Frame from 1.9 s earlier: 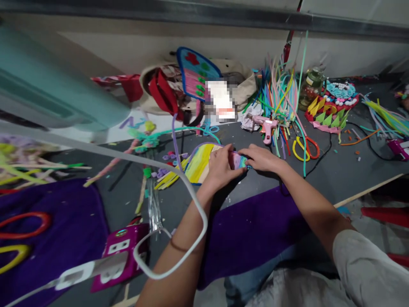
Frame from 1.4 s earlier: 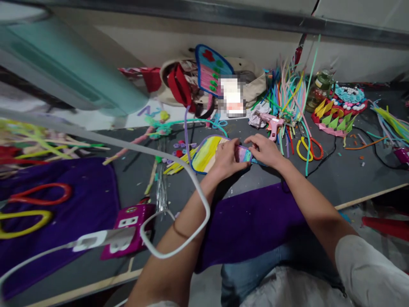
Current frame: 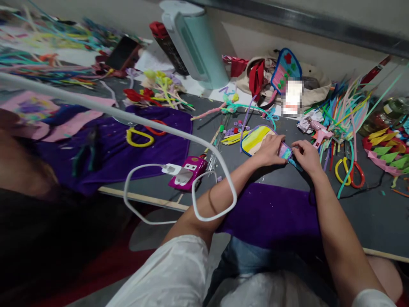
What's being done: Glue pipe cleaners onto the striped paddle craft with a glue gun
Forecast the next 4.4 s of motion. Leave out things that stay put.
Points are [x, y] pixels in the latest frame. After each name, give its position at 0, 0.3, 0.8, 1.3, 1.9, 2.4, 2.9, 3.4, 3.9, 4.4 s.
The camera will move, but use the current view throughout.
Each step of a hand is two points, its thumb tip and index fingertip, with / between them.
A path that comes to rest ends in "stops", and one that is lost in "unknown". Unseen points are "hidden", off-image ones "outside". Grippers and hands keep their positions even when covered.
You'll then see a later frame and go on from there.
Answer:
right hand: [293, 149]/[290, 148] [293, 149]/[291, 149] [293, 150]/[291, 150] [294, 149]/[292, 148] [292, 148]/[291, 149] [291, 147]/[290, 151] [287, 145]/[285, 147] [285, 146]/[284, 153] [300, 143]/[297, 138] [343, 169]/[341, 169]

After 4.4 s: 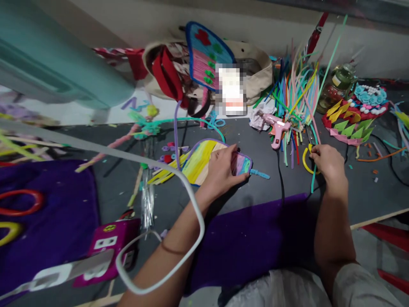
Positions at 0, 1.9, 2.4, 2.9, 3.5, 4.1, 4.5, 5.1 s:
scissors with red and yellow handles: [314, 149] [263, 128] [255, 129] [255, 129] [252, 130] [256, 129] stops
right hand: [312, 155]/[311, 155] [250, 123]/[255, 124] [235, 134]/[250, 127] [234, 135]/[250, 126] [232, 137]/[251, 130] stops

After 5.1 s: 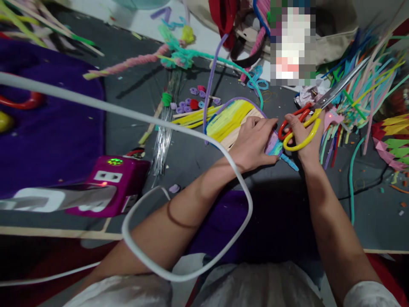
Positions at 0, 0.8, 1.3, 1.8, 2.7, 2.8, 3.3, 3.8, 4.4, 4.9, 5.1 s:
right hand: [284, 111]/[305, 110] [286, 116]/[303, 100] [287, 120]/[301, 106] [291, 127]/[302, 112] [285, 121]/[296, 113] [285, 120]/[296, 111] [285, 119]/[297, 111] [287, 121]/[298, 110] [291, 128]/[301, 118] [295, 130]/[305, 115] [296, 128]/[305, 113]

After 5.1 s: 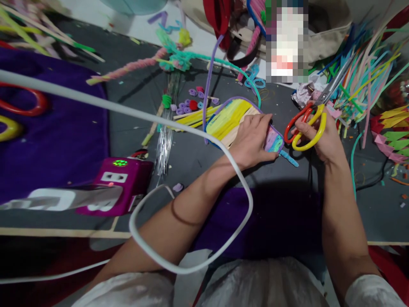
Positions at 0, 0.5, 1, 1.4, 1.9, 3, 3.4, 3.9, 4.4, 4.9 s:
scissors with red and yellow handles: [316, 109] [329, 105] [361, 148] [353, 143] [346, 144] stops
pink glue gun: [333, 111] [333, 111] [333, 111] [333, 111] [333, 111] [333, 111] [325, 112] [350, 112] [363, 140] [325, 160]
left hand: [275, 154]/[273, 118] [276, 154]/[274, 118] [276, 153]/[276, 118] [275, 152]/[275, 119] [274, 155]/[275, 119] [273, 157]/[274, 120] [274, 155]/[272, 113] [274, 154]/[273, 113] [273, 154]/[275, 114] [270, 155]/[279, 134]
right hand: [293, 123]/[302, 109] [305, 119]/[315, 104] [351, 155]/[368, 145] [342, 150]/[359, 141] [293, 149]/[286, 153] [319, 134]/[315, 136] [311, 120]/[321, 122] [340, 123]/[344, 124] [336, 159]/[339, 148] [314, 174]/[306, 174]

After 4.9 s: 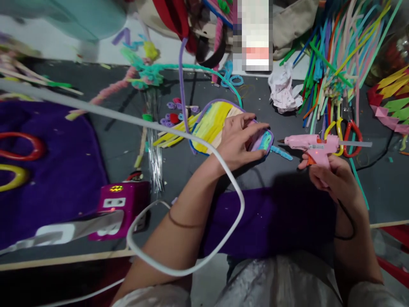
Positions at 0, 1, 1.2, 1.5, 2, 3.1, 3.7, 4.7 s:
pink glue gun: [314, 148] [306, 152] [308, 152] [309, 152] [305, 153] [302, 154] [300, 155] [313, 148]
left hand: [263, 152]/[268, 128] [263, 157]/[264, 130] [262, 158]/[259, 142] [265, 159]/[261, 157] [261, 156]/[260, 158] [260, 156]/[259, 159] stops
right hand: [308, 164]/[301, 165] [300, 169]/[300, 173] [300, 169]/[301, 174] [300, 168]/[303, 175] [298, 170]/[304, 179] [296, 172]/[310, 181] [296, 173]/[310, 180] [304, 165]/[309, 171]

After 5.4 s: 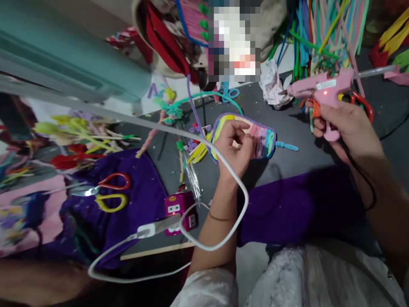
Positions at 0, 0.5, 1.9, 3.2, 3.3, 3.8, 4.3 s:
scissors with red and yellow handles: [355, 99] [355, 99] [280, 102] [277, 108] stops
pink glue gun: [326, 90] hidden [269, 87] stops
left hand: [247, 136]/[249, 131] [245, 130]/[245, 118] [238, 119]/[238, 113] stops

